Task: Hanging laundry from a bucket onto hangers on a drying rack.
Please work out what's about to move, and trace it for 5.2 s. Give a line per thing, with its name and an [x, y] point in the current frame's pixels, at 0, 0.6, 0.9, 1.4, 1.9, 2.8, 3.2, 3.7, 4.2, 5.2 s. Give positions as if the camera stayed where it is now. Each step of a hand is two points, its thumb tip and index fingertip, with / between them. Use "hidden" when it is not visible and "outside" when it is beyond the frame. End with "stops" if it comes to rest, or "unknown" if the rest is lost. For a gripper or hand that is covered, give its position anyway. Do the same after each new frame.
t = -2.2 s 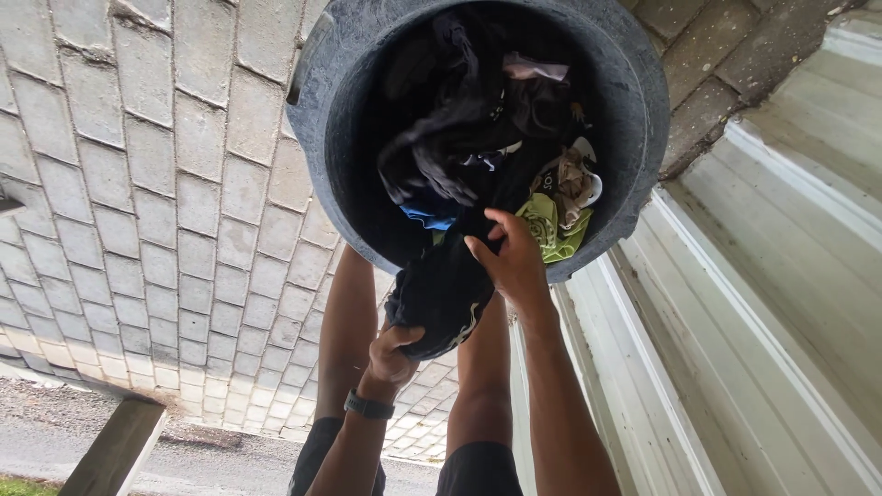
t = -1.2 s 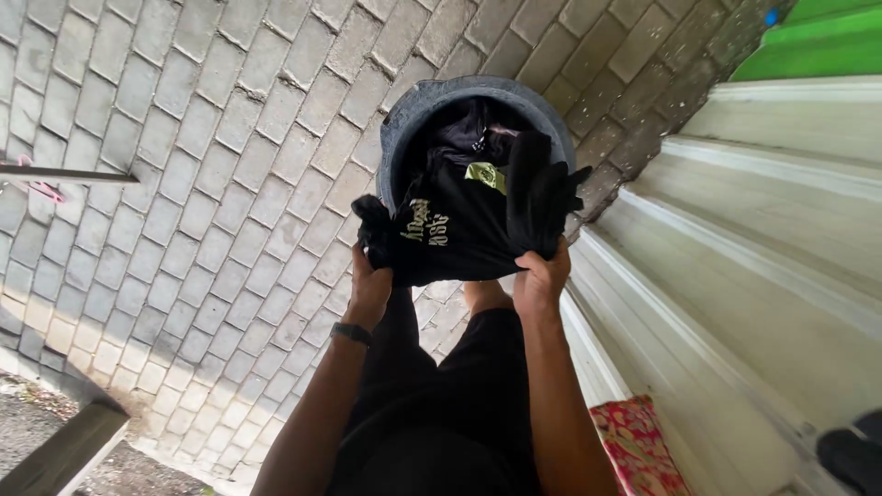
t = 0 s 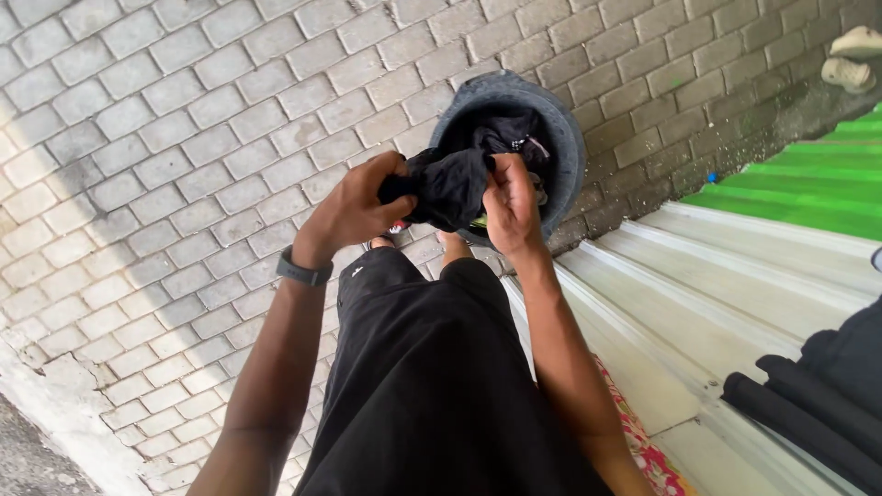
black printed T-shirt: [444, 186] [332, 164] [357, 169] [347, 152] [392, 105] [462, 177] [373, 159] [415, 267] [456, 217] [514, 124]
left hand: [421, 209]/[409, 192] [208, 157]/[198, 139] [226, 176]/[191, 158] [152, 115]/[133, 78] [257, 230]/[259, 209] [312, 178]/[324, 150] [434, 220]/[452, 175] [343, 464]/[402, 416] [309, 335]/[316, 317] [467, 148]/[457, 105]
right hand: [484, 184]/[482, 181] [456, 175]/[454, 154] [492, 139]/[481, 128] [521, 103]/[523, 84] [578, 201]/[561, 187] [609, 144]/[619, 135] [429, 172]/[432, 176] [424, 171]/[426, 172] [461, 178]/[461, 176] [569, 275]/[563, 261]

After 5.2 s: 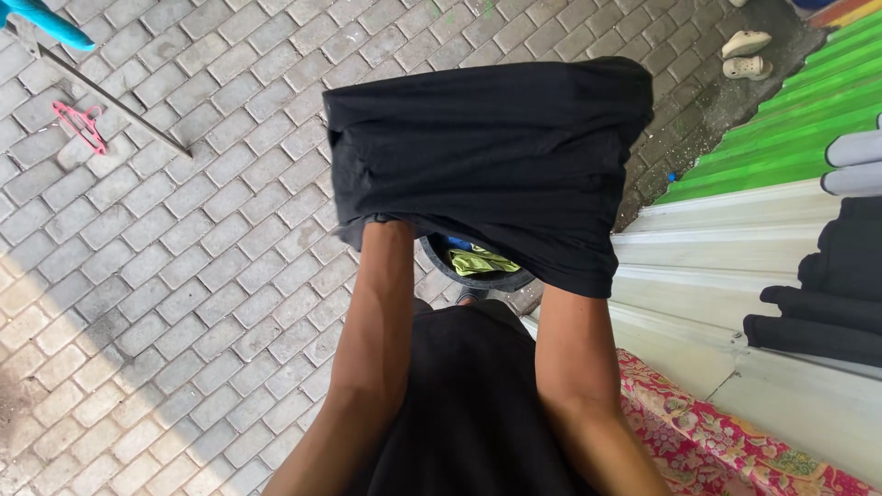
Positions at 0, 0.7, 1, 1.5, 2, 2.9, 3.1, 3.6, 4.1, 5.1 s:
black printed T-shirt: [485, 158] [491, 195] [474, 192] [481, 189] [488, 204] [483, 227] [489, 236] [511, 254] [457, 287] [456, 200]
left hand: [454, 187]/[437, 158] [371, 162]/[352, 150] [378, 161]/[361, 146] [337, 191]/[325, 175] [321, 191]/[312, 176] [332, 144]/[328, 134] [330, 140]/[328, 132] [371, 223]/[382, 215] [379, 219]/[403, 224] [189, 187]/[165, 185]
right hand: [572, 265]/[563, 257] [548, 276]/[537, 265] [542, 294]/[532, 280] [533, 300]/[520, 284] [533, 299]/[517, 281] [541, 304]/[519, 283] [544, 302]/[520, 281] [524, 287]/[495, 262] [525, 298]/[491, 271] [704, 167]/[724, 148]

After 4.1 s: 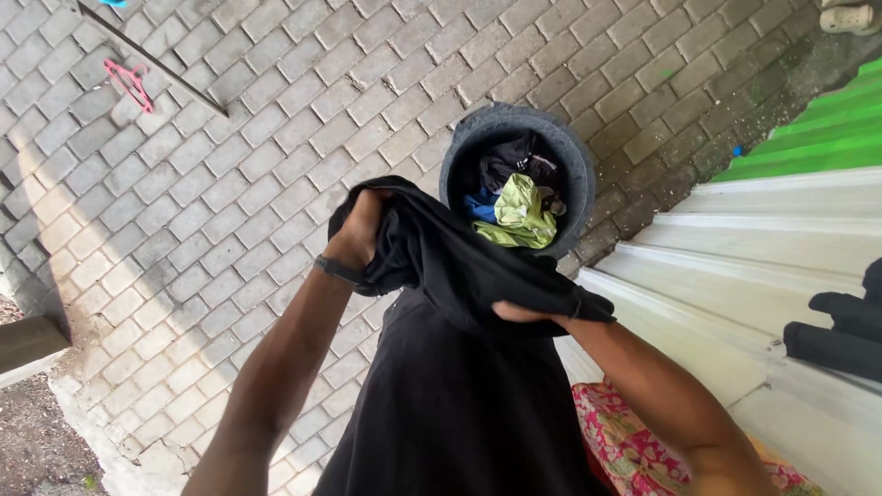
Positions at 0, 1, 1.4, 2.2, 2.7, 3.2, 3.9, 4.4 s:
black printed T-shirt: [462, 262] [458, 172] [456, 175] [206, 201] [312, 180] [384, 207] [401, 231] [372, 249]
left hand: [388, 185]/[412, 192] [185, 150]/[162, 148] [176, 160]/[165, 163] [202, 151]/[172, 146] [259, 194]/[210, 159] [264, 174]/[250, 157] [380, 231]/[377, 214] [290, 238]/[286, 222]
right hand: [528, 280]/[495, 248] [761, 140]/[791, 116] [738, 129]/[757, 106] [360, 243]/[356, 222] [357, 211]/[352, 192] [458, 212]/[466, 185] [435, 217]/[426, 194] [444, 239]/[440, 224]

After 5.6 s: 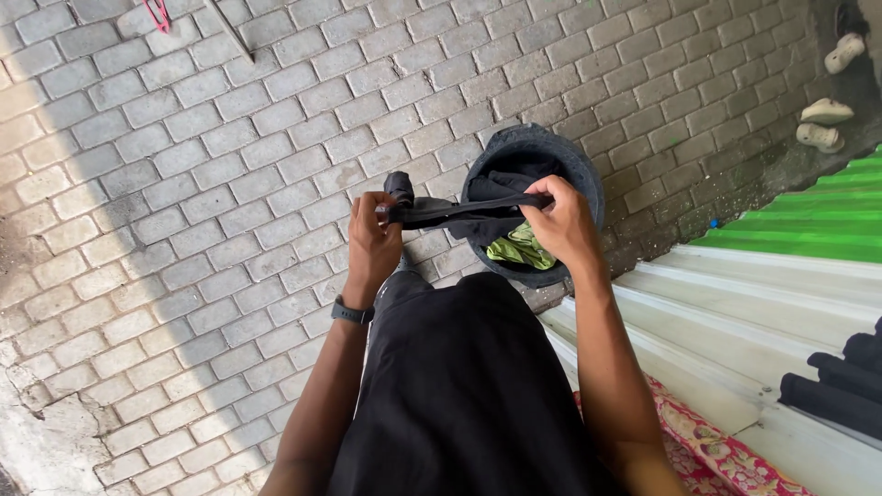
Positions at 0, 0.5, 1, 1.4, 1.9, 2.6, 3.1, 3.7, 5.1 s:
black printed T-shirt: [462, 214] [419, 192] [402, 89] outside outside outside outside outside outside
white wire hanger: hidden hidden hidden outside outside outside outside outside [548, 66]
left hand: [391, 214]/[389, 201] [376, 216]/[365, 214] [354, 109]/[346, 113] outside outside outside outside outside outside
right hand: [523, 204]/[530, 193] [471, 163]/[472, 153] [440, 52]/[436, 22] outside outside outside outside outside [578, 54]/[585, 55]

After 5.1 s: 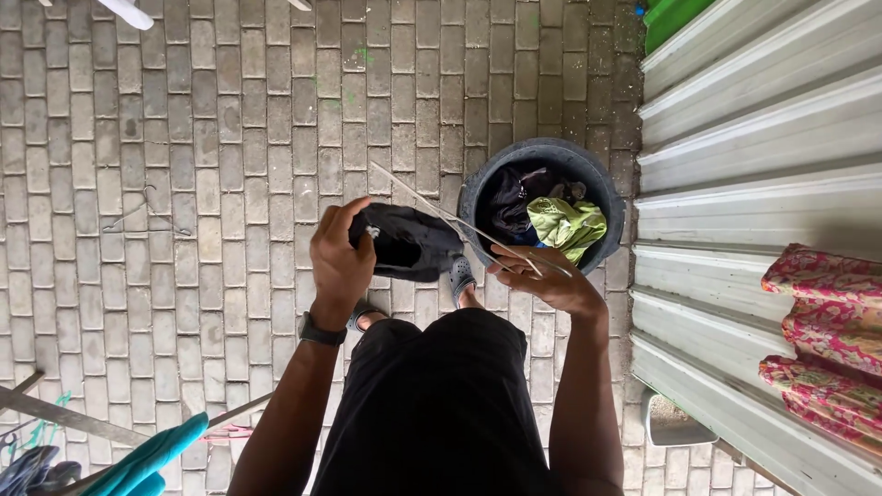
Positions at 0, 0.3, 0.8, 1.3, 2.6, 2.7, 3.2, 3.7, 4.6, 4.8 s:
black printed T-shirt: [402, 241] [361, 199] [333, 194] [367, 217] [276, 180] [244, 181] [322, 245] [346, 248] [391, 241] [392, 234]
white wire hanger: [455, 220] [455, 224] [419, 220] [413, 224] [432, 242] [432, 245] [372, 229] [369, 229] [467, 212] [448, 207]
left hand: [362, 231]/[365, 199] [324, 192]/[334, 156] [298, 167]/[311, 133] [347, 176]/[344, 167] [428, 281]/[367, 258] [408, 267]/[348, 254] [314, 238]/[268, 239] [322, 231]/[287, 245] [283, 250]/[284, 239] [332, 262]/[298, 216]
right hand: [503, 278]/[494, 246] [502, 283]/[492, 253] [457, 276]/[449, 254] [439, 263]/[430, 247] [455, 252]/[402, 254] [451, 234]/[396, 247] [400, 282]/[400, 257] [400, 252]/[412, 254] [523, 214]/[537, 217] [494, 217]/[510, 215]

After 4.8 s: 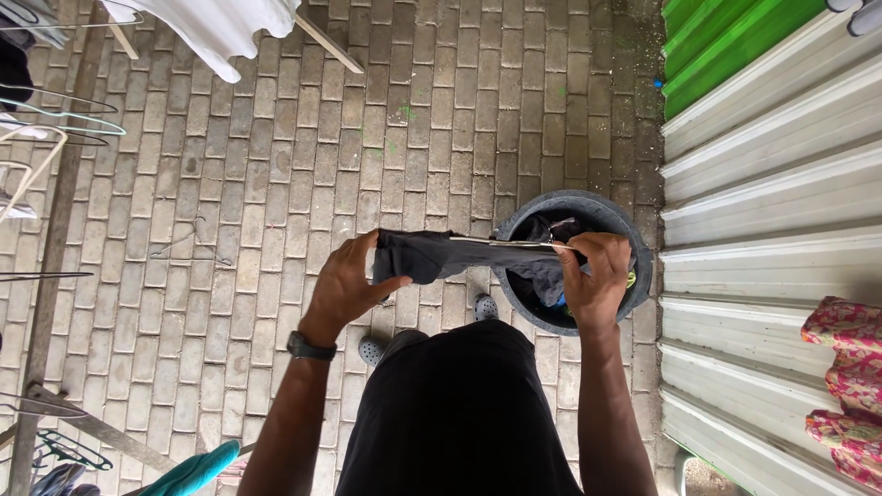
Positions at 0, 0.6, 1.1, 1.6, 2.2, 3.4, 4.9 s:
black printed T-shirt: [462, 258] [468, 262] [458, 279] [444, 283] [450, 287] [452, 276] [443, 215]
white wire hanger: [496, 242] [464, 255] [414, 251] [405, 256] [410, 259] [474, 248] [429, 217]
left hand: [403, 282]/[378, 238] [427, 268]/[410, 270] [380, 268]/[359, 284] [366, 271]/[348, 301] [377, 281]/[363, 303] [408, 291]/[394, 269] [427, 253]/[425, 262]
right hand: [556, 247]/[573, 245] [517, 261]/[529, 251] [527, 253]/[537, 250] [512, 265]/[517, 260] [527, 273]/[527, 264] [533, 255]/[550, 255] [442, 272]/[445, 257]

